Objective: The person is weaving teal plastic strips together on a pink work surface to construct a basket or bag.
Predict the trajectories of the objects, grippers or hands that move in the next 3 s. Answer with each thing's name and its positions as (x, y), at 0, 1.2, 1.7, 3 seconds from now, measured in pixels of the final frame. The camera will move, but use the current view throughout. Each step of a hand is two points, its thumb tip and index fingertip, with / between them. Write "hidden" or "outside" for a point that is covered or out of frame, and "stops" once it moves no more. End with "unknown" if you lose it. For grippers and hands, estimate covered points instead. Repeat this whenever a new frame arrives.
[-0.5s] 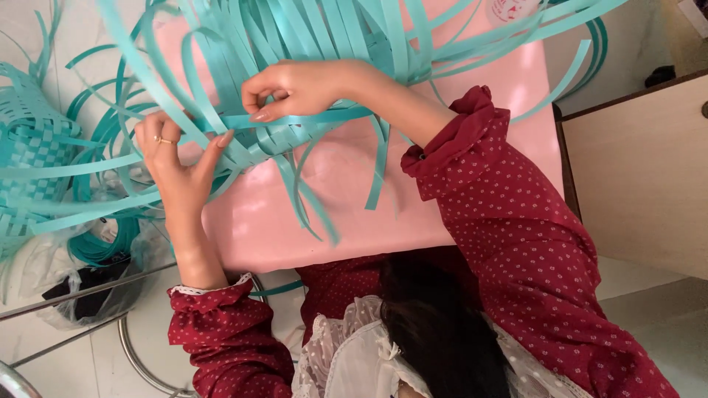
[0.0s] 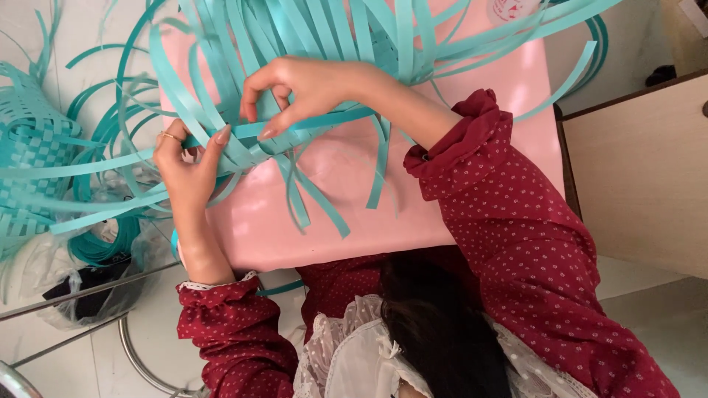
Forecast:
dark teal plastic weaving strip: (282, 125) (279, 130) (271, 136) (280, 133)
left hand: (225, 129)/(193, 154) (223, 130)/(200, 148) (224, 130)/(204, 141) (216, 129)/(197, 151)
right hand: (264, 140)/(253, 122) (262, 136)/(256, 124) (285, 148)/(266, 130) (346, 127)/(338, 115)

